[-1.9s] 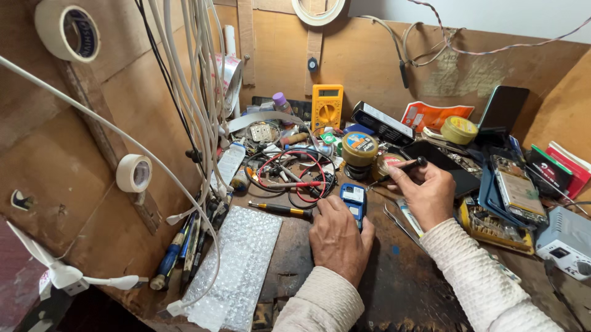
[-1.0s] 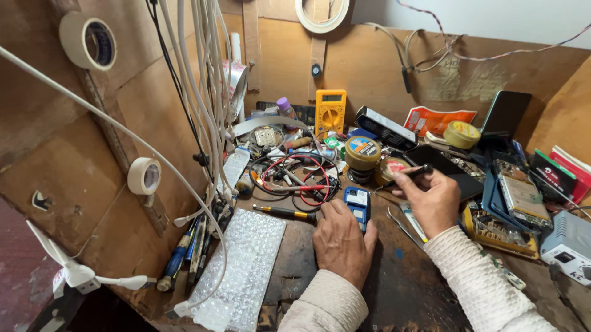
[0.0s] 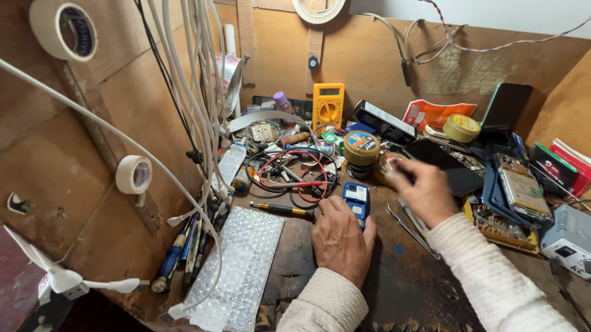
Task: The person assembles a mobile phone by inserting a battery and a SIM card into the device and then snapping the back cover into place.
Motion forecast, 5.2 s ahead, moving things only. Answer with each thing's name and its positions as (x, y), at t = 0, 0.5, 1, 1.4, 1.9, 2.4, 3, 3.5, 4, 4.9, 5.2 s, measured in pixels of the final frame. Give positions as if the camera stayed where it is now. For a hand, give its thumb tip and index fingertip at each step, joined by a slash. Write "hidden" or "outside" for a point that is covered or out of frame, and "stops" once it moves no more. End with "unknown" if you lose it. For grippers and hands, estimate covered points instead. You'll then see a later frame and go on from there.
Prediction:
blue mobile phone: (356, 203) (356, 203) (357, 204) (359, 203) (359, 203) (362, 204) (370, 217) (369, 201) (360, 222) stops
black precision screwdriver: (403, 172) (384, 184) (399, 183) (400, 181) (399, 185) (395, 187) (409, 202) (414, 193) (399, 179) (383, 183) (395, 179)
left hand: (371, 218)/(340, 210) (371, 218)/(341, 210) (372, 218)/(343, 211) (374, 219)/(343, 210) (374, 217)/(343, 209) (375, 216)/(346, 207) (371, 235)/(348, 218) (374, 217)/(358, 189) (368, 204)/(367, 194) (369, 208)/(370, 198) (369, 208)/(371, 198)
right hand: (389, 174)/(398, 163) (376, 189)/(381, 176) (389, 190)/(393, 179) (389, 188)/(393, 177) (388, 192)/(396, 180) (387, 190)/(396, 178) (405, 210)/(415, 209) (401, 192)/(408, 201) (385, 183)/(384, 184) (371, 189)/(372, 189) (377, 183)/(373, 180)

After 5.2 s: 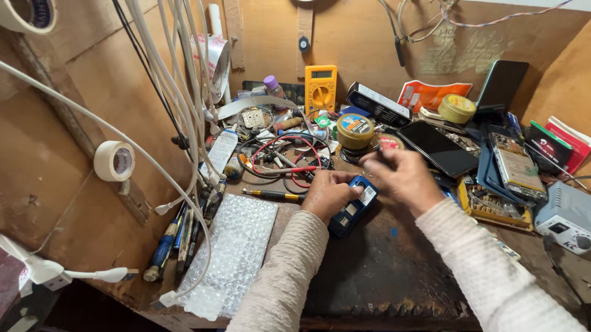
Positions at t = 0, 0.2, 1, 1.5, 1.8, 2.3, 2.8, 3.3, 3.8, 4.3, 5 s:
blue mobile phone: (353, 207) (353, 207) (353, 202) (353, 203) (350, 194) stops
black precision screwdriver: (386, 161) (408, 167) (409, 148) (391, 136) (397, 140) (380, 125) (383, 129) (383, 137) stops
left hand: (361, 191)/(363, 181) (361, 191)/(362, 180) (358, 185)/(358, 173) (358, 184)/(357, 173) (354, 178)/(352, 169) (354, 169)/(354, 160) (354, 169)/(353, 158) (353, 172)/(352, 160) stops
right hand: (368, 165)/(365, 164) (400, 135)/(386, 145) (413, 142)/(434, 130) (384, 135)/(412, 108) (393, 136)/(427, 111) (372, 122)/(398, 98) (377, 124)/(405, 101) (381, 130)/(407, 110) (378, 131)/(407, 110) (378, 132)/(406, 108) (376, 133)/(402, 108)

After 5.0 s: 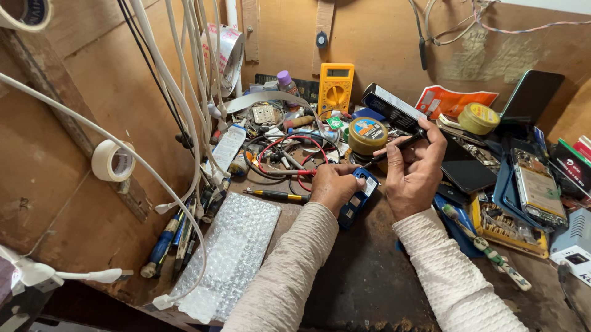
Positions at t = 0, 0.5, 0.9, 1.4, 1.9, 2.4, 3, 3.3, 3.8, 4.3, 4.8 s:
black precision screwdriver: (393, 149) (393, 149) (392, 149) (385, 146) (384, 142) (380, 147) stops
right hand: (389, 143)/(420, 119) (389, 142)/(419, 120) (388, 143)/(418, 119) (376, 142)/(399, 122) (370, 141)/(389, 128) (373, 149)/(379, 129) (375, 149)/(381, 130) (374, 150)/(387, 133) (369, 146)/(386, 129) (374, 152)/(385, 134) (366, 140)/(386, 126)

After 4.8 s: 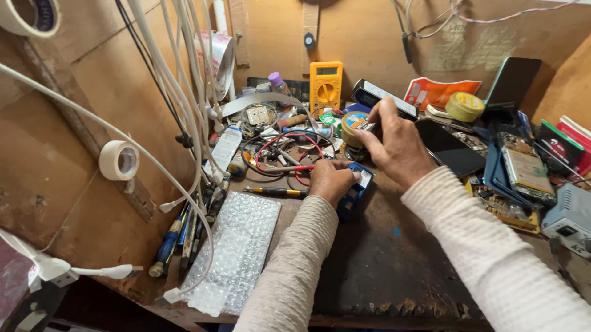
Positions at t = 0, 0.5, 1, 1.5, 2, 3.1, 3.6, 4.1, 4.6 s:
black precision screwdriver: (370, 136) (369, 137) (371, 138) (370, 134) (374, 133) (380, 163) (380, 164) (388, 161) (375, 160)
right hand: (358, 129)/(375, 114) (364, 141)/(372, 125) (356, 130)/(373, 114) (357, 138)/(373, 120) (360, 134)/(380, 118) (372, 168)/(375, 164) (374, 171)/(384, 164) (374, 163)/(379, 174) (362, 162)/(360, 167)

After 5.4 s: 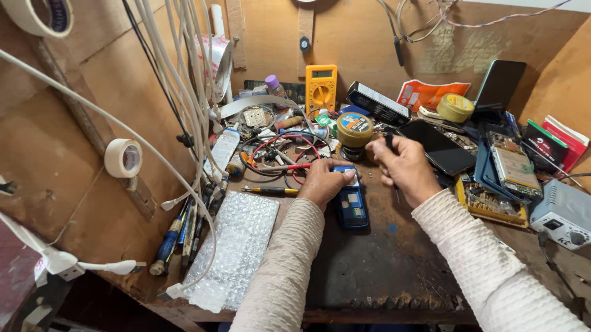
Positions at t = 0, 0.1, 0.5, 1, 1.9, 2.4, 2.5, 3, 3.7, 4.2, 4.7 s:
right hand: (374, 144)/(369, 150) (383, 138)/(374, 148) (391, 134)/(395, 134) (391, 144)/(406, 126) (383, 147)/(398, 128) (384, 146)/(399, 129) (384, 146)/(399, 130) (380, 145)/(392, 127) (376, 144)/(392, 130) stops

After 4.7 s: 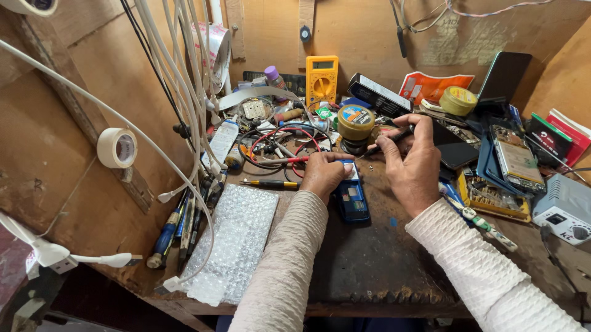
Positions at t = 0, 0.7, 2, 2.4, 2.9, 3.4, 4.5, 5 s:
black precision screwdriver: (387, 142) (374, 136) (372, 131) stops
right hand: (381, 136)/(396, 123) (361, 132)/(382, 121) (362, 134)/(374, 115) (356, 128)/(376, 111) (360, 137)/(369, 118) (356, 132)/(373, 114) (360, 132)/(374, 119) (362, 134)/(378, 121)

